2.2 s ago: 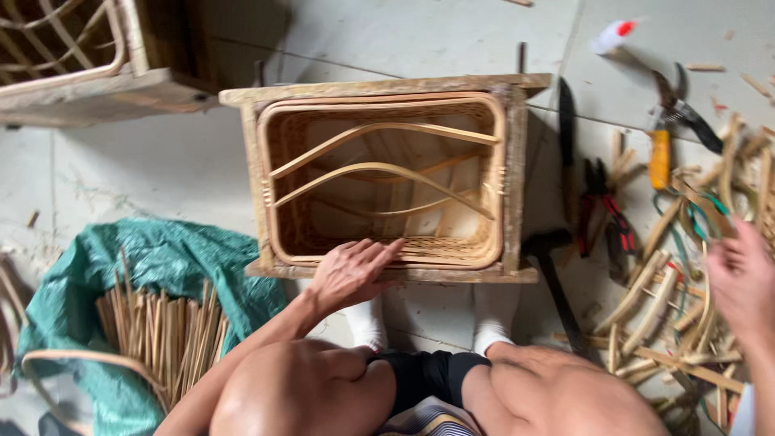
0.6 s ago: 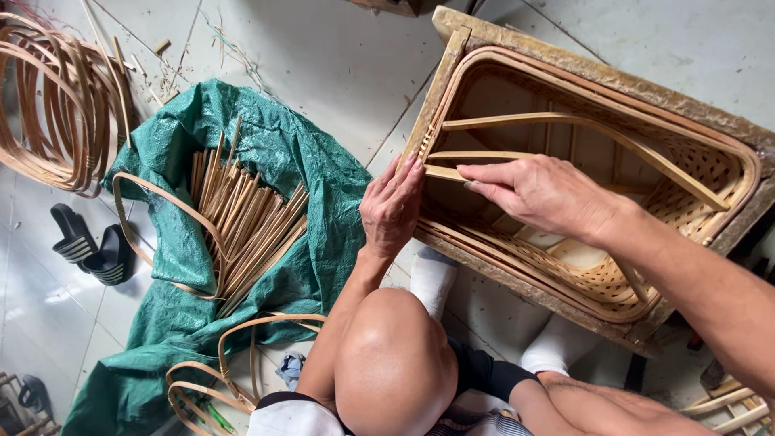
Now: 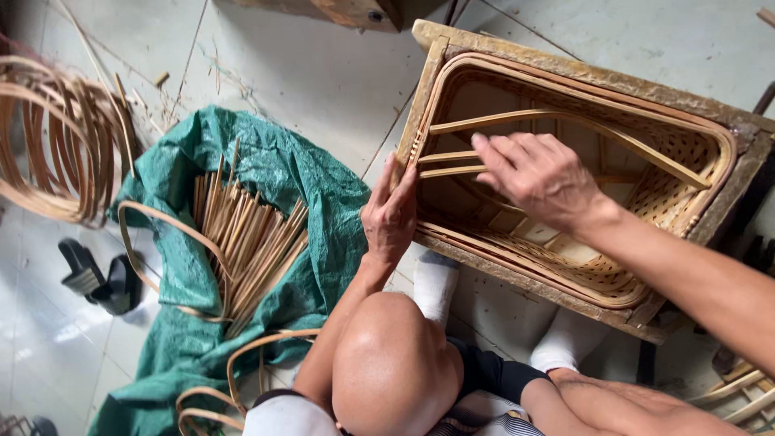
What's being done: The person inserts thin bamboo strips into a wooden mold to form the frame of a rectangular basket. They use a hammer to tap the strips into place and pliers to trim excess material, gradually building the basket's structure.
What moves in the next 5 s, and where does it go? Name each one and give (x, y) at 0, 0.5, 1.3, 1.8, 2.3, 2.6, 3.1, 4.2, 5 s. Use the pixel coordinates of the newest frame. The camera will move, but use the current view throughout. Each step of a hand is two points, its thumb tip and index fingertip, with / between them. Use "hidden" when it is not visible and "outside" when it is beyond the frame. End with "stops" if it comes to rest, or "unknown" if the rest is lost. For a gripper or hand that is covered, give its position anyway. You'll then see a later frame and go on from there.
dark metal hammer: (644, 357) (644, 357) (763, 344) (437, 145) (432, 140) (433, 140) (512, 171) (671, 365) (649, 365)
long curved bamboo strip: (533, 188) (540, 174) stops
left hand: (408, 192)/(406, 167) (409, 188)/(392, 160) (405, 182)/(388, 164) (408, 174)/(390, 160) (408, 175)/(391, 159) (412, 177)/(394, 160) (416, 179)/(394, 161) (515, 283)/(536, 242) (517, 284)/(544, 241)
right hand: (480, 180)/(478, 140) (729, 191)/(767, 161) (754, 354)/(741, 357) (439, 160)/(428, 129) (433, 159)/(424, 121) (431, 161)/(421, 120) (509, 196)/(502, 158) (658, 359)/(685, 353) outside

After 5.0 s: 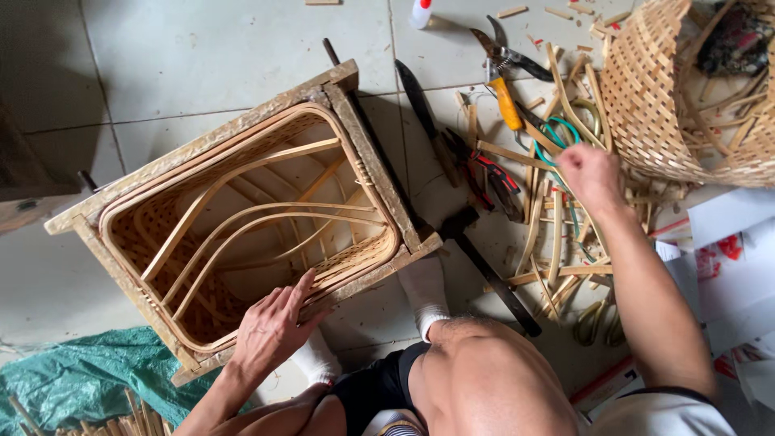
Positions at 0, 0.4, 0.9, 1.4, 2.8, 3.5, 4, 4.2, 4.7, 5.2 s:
short curved bamboo strip: hidden (584, 196) (334, 198) stops
short curved bamboo strip: hidden hidden hidden hidden (526, 227) (427, 178) (303, 201) (303, 208) (317, 221) (312, 223)
left hand: (323, 316)/(309, 270) (332, 310)/(321, 268) (334, 310)/(325, 282) (331, 312)/(324, 280) (278, 233)/(252, 198) (306, 338)/(296, 298) (315, 334)/(304, 299) (305, 306)/(296, 274) (243, 174)/(252, 132) (233, 161)/(247, 129)
right hand: (560, 162)/(563, 165) (580, 197)/(591, 197) (332, 122)/(331, 84) (333, 127)/(329, 92) (536, 198)/(550, 214) (417, 143)/(421, 101) (285, 164)/(279, 133) (279, 166)/(272, 135) (280, 178)/(276, 158) (274, 196)/(271, 159)

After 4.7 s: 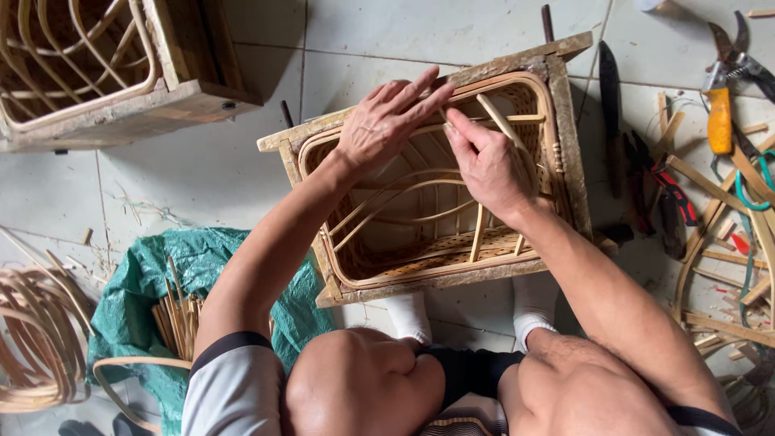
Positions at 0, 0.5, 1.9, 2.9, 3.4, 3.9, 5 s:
short curved bamboo strip: (478, 182) (489, 182) (508, 129) stops
short curved bamboo strip: hidden hidden hidden hidden hidden outside (357, 173)
left hand: (414, 120)/(445, 78) (413, 104)/(440, 75) (423, 285)/(418, 258) (392, 122)/(412, 80) (370, 136)/(388, 103) (392, 292)/(387, 259) (404, 279)/(395, 245)
right hand: (453, 131)/(452, 110) (455, 147)/(462, 109) (439, 119)/(441, 85) (415, 127)/(414, 106) (453, 157)/(450, 131) (725, 227)/(746, 219) (386, 119)/(381, 88)

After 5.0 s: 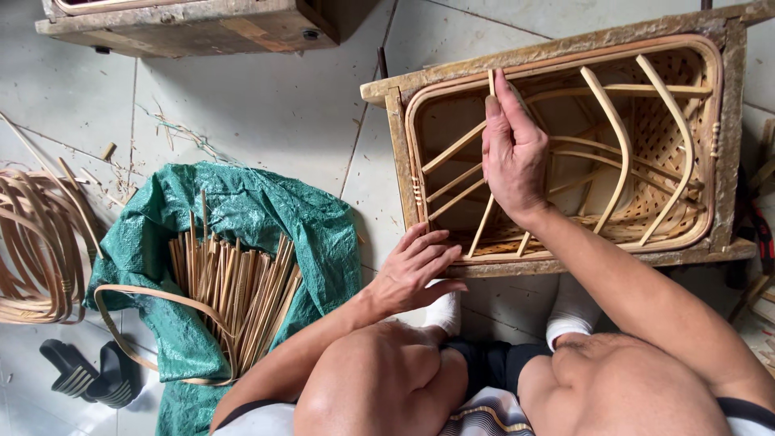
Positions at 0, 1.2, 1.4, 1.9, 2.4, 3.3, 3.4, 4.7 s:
dark metal hammer: (692, 313) (692, 313) (692, 313) (655, 314) (710, 339) (644, 254) (672, 262) (436, 160)
short curved bamboo strip: (494, 163) (496, 186) (488, 127) stops
left hand: (457, 275)/(458, 240) (438, 119)/(465, 83) (428, 256)/(464, 239) (436, 265)/(465, 252) (463, 242)/(490, 220) (459, 241)/(490, 219) (456, 240)/(488, 217) (392, 198)/(399, 179)
right hand: (491, 107)/(495, 72) (461, 167)/(475, 116) (667, 172)/(676, 134) (662, 299)/(685, 286) (677, 342)/(691, 329) (625, 271)/(630, 224) (646, 275)/(657, 230) (440, 176)/(421, 130)

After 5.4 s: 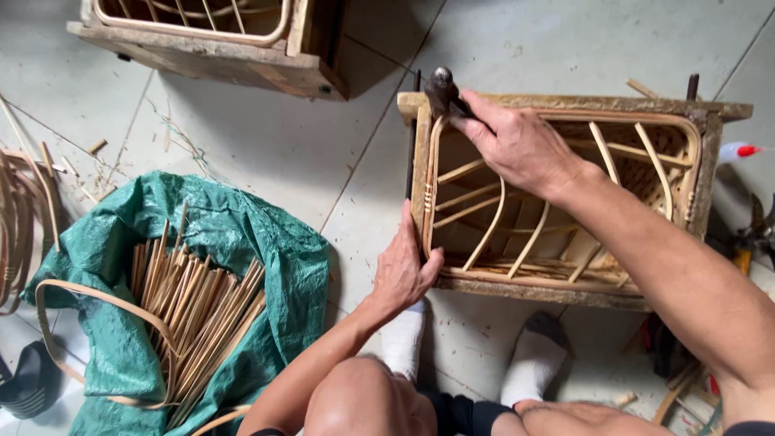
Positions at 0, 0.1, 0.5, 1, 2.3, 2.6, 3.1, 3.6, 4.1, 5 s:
wooden mold with woven basket: (559, 200) (559, 200) (559, 200) (559, 200) (559, 200) (559, 200) (559, 200) (559, 200) (559, 200) (562, 180)
dark metal hammer: (472, 115) (493, 99) (575, 100) (634, 100) (684, 131) outside (722, 300) (684, 355) (610, 339) (599, 376)
left hand: (438, 248)/(401, 195) (437, 246)/(403, 193) (435, 243)/(402, 191) (387, 157)/(384, 131) (558, 61)/(514, 98) (535, 58)/(498, 86) (457, 296)/(477, 275) (440, 277)/(481, 267) (448, 278)/(481, 267) (416, 230)/(420, 189)
right hand: (467, 116)/(455, 85) (486, 103)/(480, 72) (565, 113)/(552, 91) (605, 102)/(591, 93) (658, 129)/(652, 103) (727, 140)/(706, 137) (699, 298)/(694, 279) (648, 350)/(667, 325) (589, 344)/(601, 305) (592, 387)/(608, 384)

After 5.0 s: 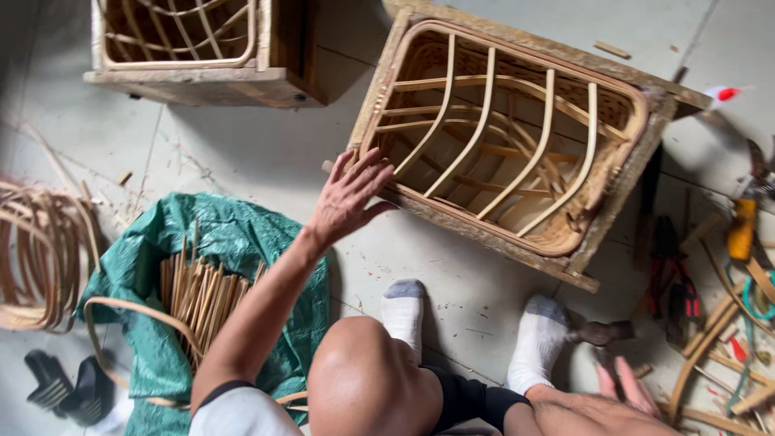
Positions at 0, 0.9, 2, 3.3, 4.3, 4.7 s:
wooden mold with woven basket: (509, 136) (519, 130) (519, 130) (569, 119) stops
wooden-handled knife: (639, 166) (639, 166) (740, 219) (531, 264) (522, 270) (514, 266)
left hand: (393, 208)/(388, 167) (417, 254)/(436, 231) (436, 250)/(457, 225) (472, 247)/(458, 199) (467, 250)/(457, 198) (460, 249)/(454, 196)
right hand: (602, 360)/(620, 356) (666, 284)/(694, 265) (770, 195)/outside (523, 247)/(508, 252) (513, 255)/(501, 262) (508, 249)/(497, 256)

